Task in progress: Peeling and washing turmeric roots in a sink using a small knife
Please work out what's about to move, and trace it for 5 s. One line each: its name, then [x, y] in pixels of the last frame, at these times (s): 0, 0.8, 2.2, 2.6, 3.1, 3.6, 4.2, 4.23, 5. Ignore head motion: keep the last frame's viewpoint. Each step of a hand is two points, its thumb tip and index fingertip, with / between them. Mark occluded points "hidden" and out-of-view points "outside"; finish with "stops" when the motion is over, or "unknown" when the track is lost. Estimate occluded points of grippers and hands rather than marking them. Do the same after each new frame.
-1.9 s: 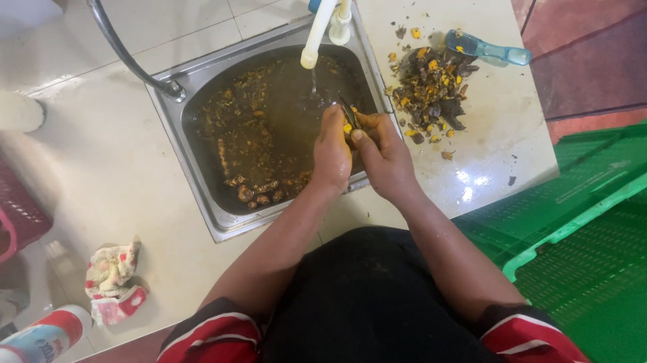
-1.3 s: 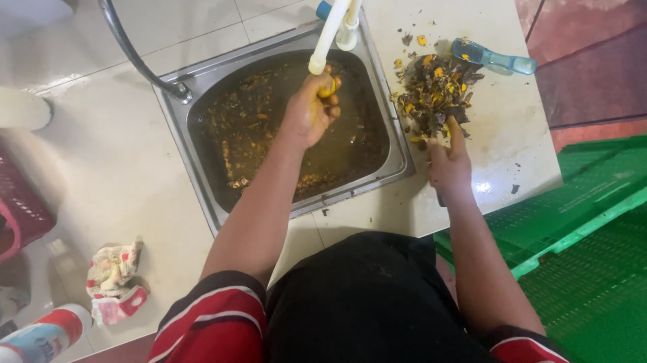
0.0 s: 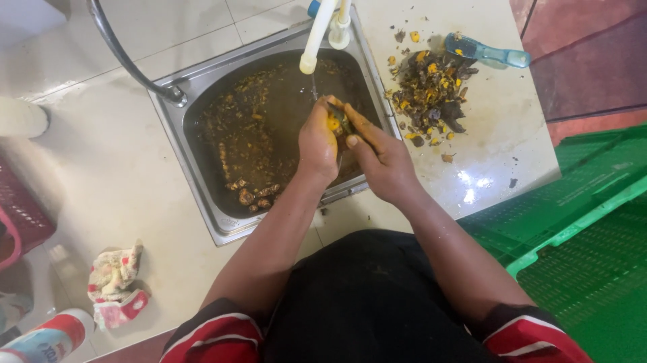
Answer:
small dark-handled knife: [346, 122] [398, 161] [452, 156] [451, 154] [452, 155] [451, 152] [452, 153] [452, 153] [535, 71]
stubby yellow turmeric root: [335, 123] [332, 105] hidden hidden hidden hidden hidden hidden hidden
left hand: [328, 101]/[339, 112] [315, 83]/[338, 94] [253, 74]/[254, 80] [309, 67]/[310, 70] [358, 87]/[357, 92] [380, 155]/[374, 156] [346, 176]/[343, 178] [346, 176]/[342, 178] [320, 144]/[310, 166]
right hand: [354, 141]/[350, 115] [391, 126]/[398, 92] [442, 155]/[439, 145] [440, 151]/[438, 144] [441, 150]/[438, 142] [440, 150]/[438, 141] [439, 149]/[438, 140] [440, 149]/[439, 140] [522, 52]/[519, 66]

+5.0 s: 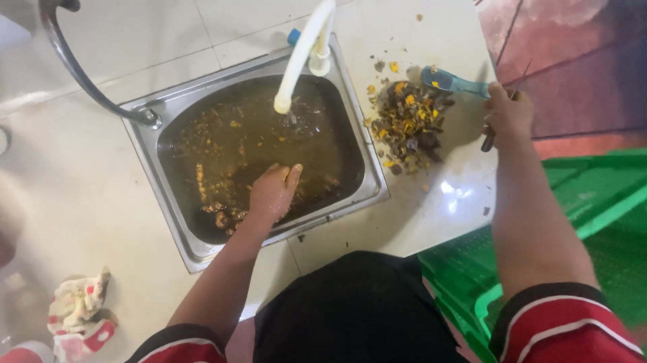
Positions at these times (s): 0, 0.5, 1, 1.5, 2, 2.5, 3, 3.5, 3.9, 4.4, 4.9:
small dark-handled knife: [508, 104] [450, 75] [462, 149] [396, 195] [400, 189] stops
left hand: [298, 167]/[287, 189] [288, 166]/[277, 189] [419, 135]/[416, 145] [250, 116]/[254, 108] [231, 107]/[219, 106] [297, 114]/[303, 113] [330, 165]/[329, 162] [313, 202]/[310, 193] [305, 206]/[307, 202] [350, 157]/[360, 144] [424, 124]/[445, 105]
right hand: [495, 85]/[493, 97] [459, 25]/[458, 19] [463, 120]/[462, 109] [393, 182]/[388, 171] [394, 179]/[391, 169] [390, 179]/[388, 171] [395, 178]/[395, 167] [394, 176]/[392, 165] [394, 178]/[394, 166] [392, 175]/[391, 166] [390, 178]/[388, 171]

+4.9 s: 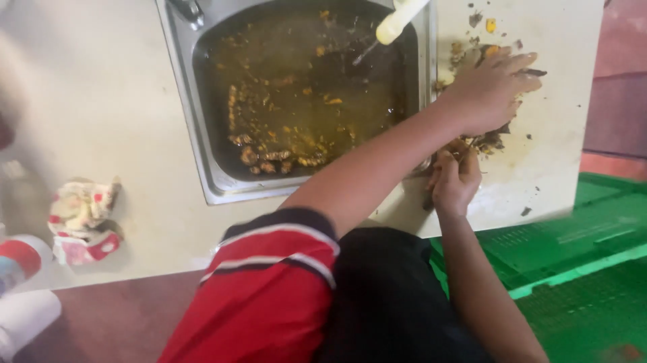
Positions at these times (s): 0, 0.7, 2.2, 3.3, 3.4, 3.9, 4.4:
left hand: [509, 102]/[540, 86] [354, 51]/[345, 15] [379, 157]/[371, 164] [220, 53]/[230, 46] [221, 50]/[234, 43] [260, 25]/[272, 32] [344, 25]/[337, 30]

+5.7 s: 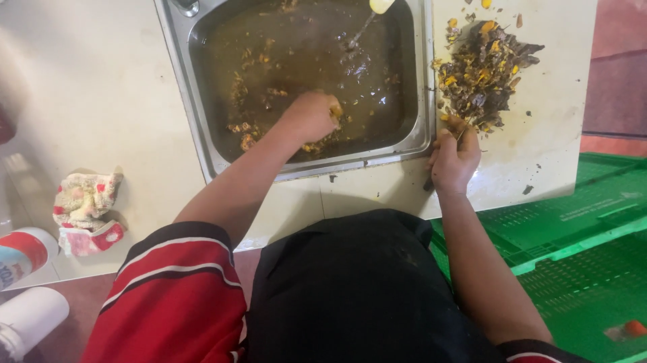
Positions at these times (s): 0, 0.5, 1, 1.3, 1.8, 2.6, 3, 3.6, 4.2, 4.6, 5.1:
left hand: [333, 123]/[336, 118] [344, 144]/[350, 138] [337, 149]/[343, 142] [361, 130]/[364, 119] [487, 29]/[564, 14] [398, 64]/[390, 58] [400, 127]/[398, 126] [362, 128]/[353, 133] [522, 3]/[514, 17] [375, 20]/[368, 30] [393, 47]/[396, 26]

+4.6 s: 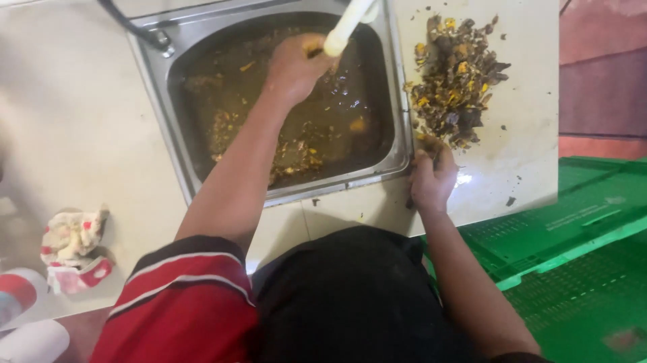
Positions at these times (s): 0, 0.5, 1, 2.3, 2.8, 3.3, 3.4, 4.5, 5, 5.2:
left hand: [340, 55]/[335, 64] [358, 81]/[360, 59] [264, 87]/[255, 93] [316, 103]/[317, 102] [296, 154]/[295, 138] [296, 129]/[294, 124] [296, 127]/[293, 123] [282, 181]/[290, 165] [293, 157]/[295, 154] [288, 140]/[287, 134]

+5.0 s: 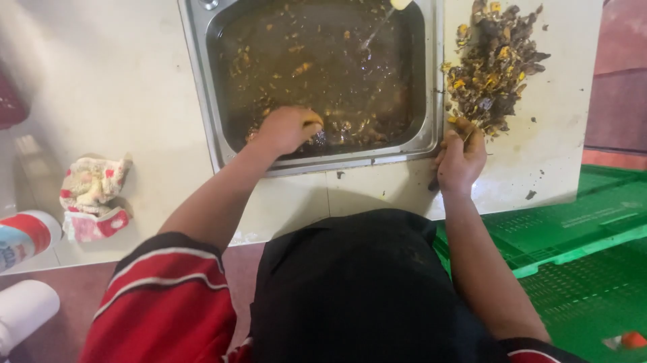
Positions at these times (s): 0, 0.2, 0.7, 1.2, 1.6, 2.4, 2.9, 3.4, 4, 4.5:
small dark-handled knife: [462, 144] [461, 144] [462, 144] [460, 146] [459, 144] [390, 101] [380, 106] [432, 121] [391, 108] [389, 109]
knobbly brown turmeric root: hidden hidden hidden hidden hidden [350, 106] [358, 101] [369, 97] [365, 103] [371, 104]
left hand: [319, 128]/[320, 126] [317, 109]/[316, 103] [496, 51]/[519, 25] [292, 135]/[311, 127] [331, 110]/[328, 110] [367, 91]/[376, 83] [366, 99]/[377, 87] [370, 105]/[374, 85] [376, 110]/[368, 96] [382, 110]/[371, 98]
right hand: [453, 134]/[457, 123] [454, 134]/[458, 124] [454, 133]/[453, 123] [453, 134]/[456, 124] [455, 132]/[456, 122] [392, 108]/[395, 68] [385, 115]/[382, 81] [434, 104]/[439, 75] [394, 120]/[399, 83] [395, 122]/[398, 90]

